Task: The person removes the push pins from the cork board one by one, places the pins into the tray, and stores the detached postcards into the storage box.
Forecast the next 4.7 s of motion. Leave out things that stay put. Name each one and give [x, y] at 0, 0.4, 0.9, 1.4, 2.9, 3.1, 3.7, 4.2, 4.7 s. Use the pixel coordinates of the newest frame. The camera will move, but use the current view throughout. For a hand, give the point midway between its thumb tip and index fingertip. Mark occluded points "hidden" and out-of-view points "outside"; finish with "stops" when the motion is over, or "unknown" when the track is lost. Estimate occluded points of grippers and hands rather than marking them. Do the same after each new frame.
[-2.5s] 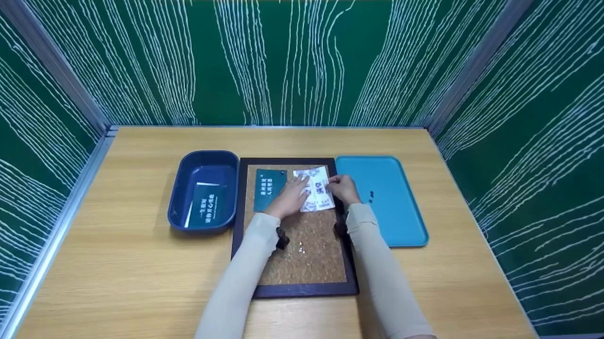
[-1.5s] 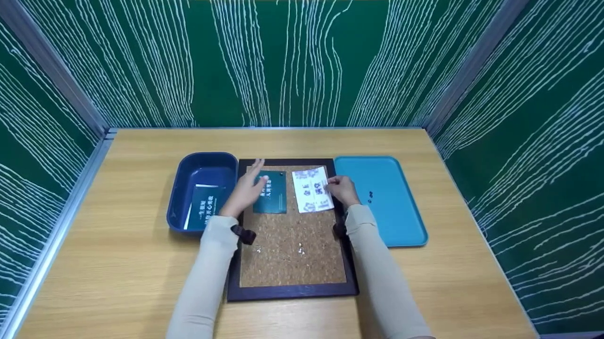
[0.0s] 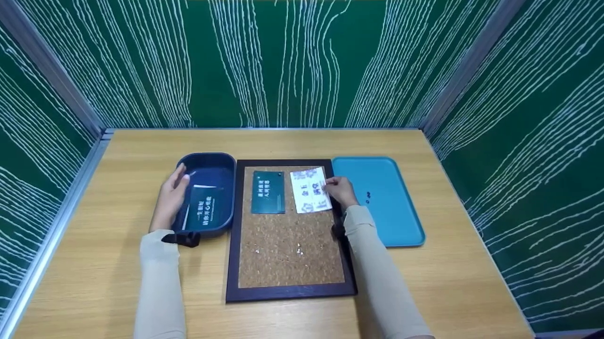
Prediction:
left hand: [196, 167] [182, 173] [178, 182] [182, 187] stops

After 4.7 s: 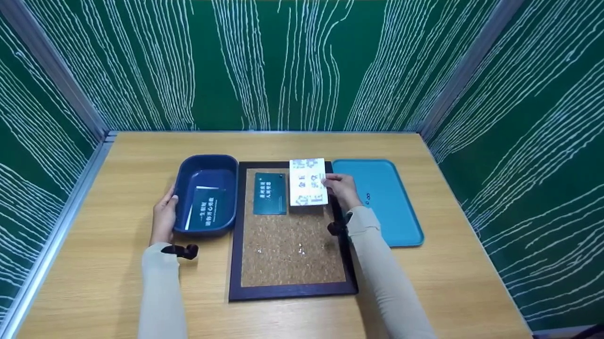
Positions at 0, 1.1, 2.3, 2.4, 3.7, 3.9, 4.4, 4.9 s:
white postcard with blue floral pattern: [309, 182] [280, 174] [243, 174] [241, 174] [215, 176] [214, 178] [209, 184] [204, 191]
right hand: [335, 177] [308, 170] [272, 171] [270, 171] [245, 173] [243, 174] [237, 179] [231, 185]

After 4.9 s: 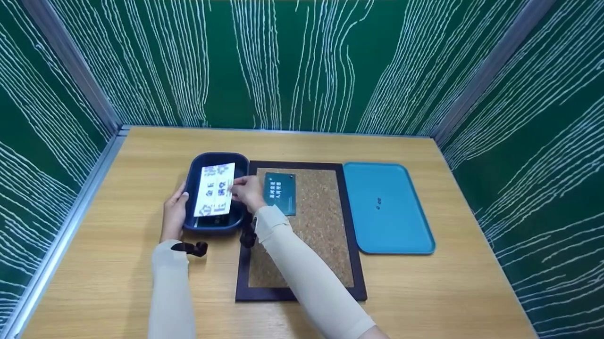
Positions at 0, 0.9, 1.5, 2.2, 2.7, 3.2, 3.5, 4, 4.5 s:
white postcard with blue floral pattern: [214, 189] [214, 196] [214, 200] [213, 201] [213, 202] [214, 204] stops
right hand: [242, 184] [239, 191] [240, 192] [239, 192] [239, 193] [241, 202] [241, 204] [242, 203] [239, 200]

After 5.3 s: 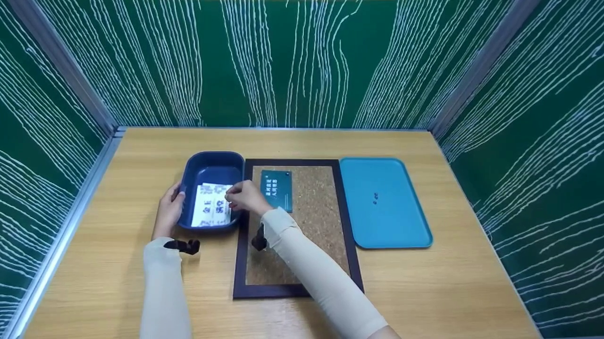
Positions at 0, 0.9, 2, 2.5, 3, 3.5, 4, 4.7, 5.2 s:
left hand: [193, 184] [206, 174] [279, 175] [290, 183] [296, 188] [296, 192] unknown
right hand: [238, 196] [248, 194] [293, 183] [303, 180] [305, 177] [303, 174] stops

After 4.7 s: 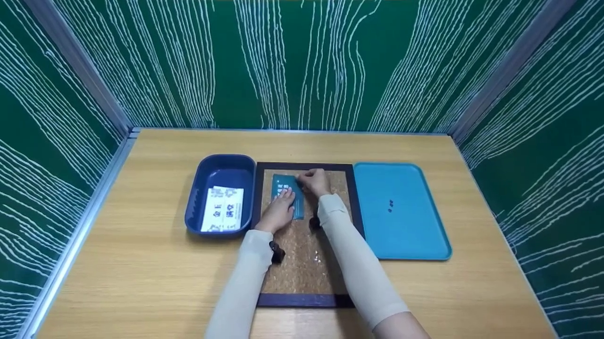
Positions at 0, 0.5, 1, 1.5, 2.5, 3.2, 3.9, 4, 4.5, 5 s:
small metal push pin: [297, 177] [300, 178] [299, 178] [300, 178] [300, 178] [306, 179] [312, 179] [313, 179] [322, 179] [334, 180]
right hand: [312, 175] [312, 178] [313, 179] [312, 179] [312, 179] [318, 181] [325, 179] [326, 179] [335, 181] [348, 182]

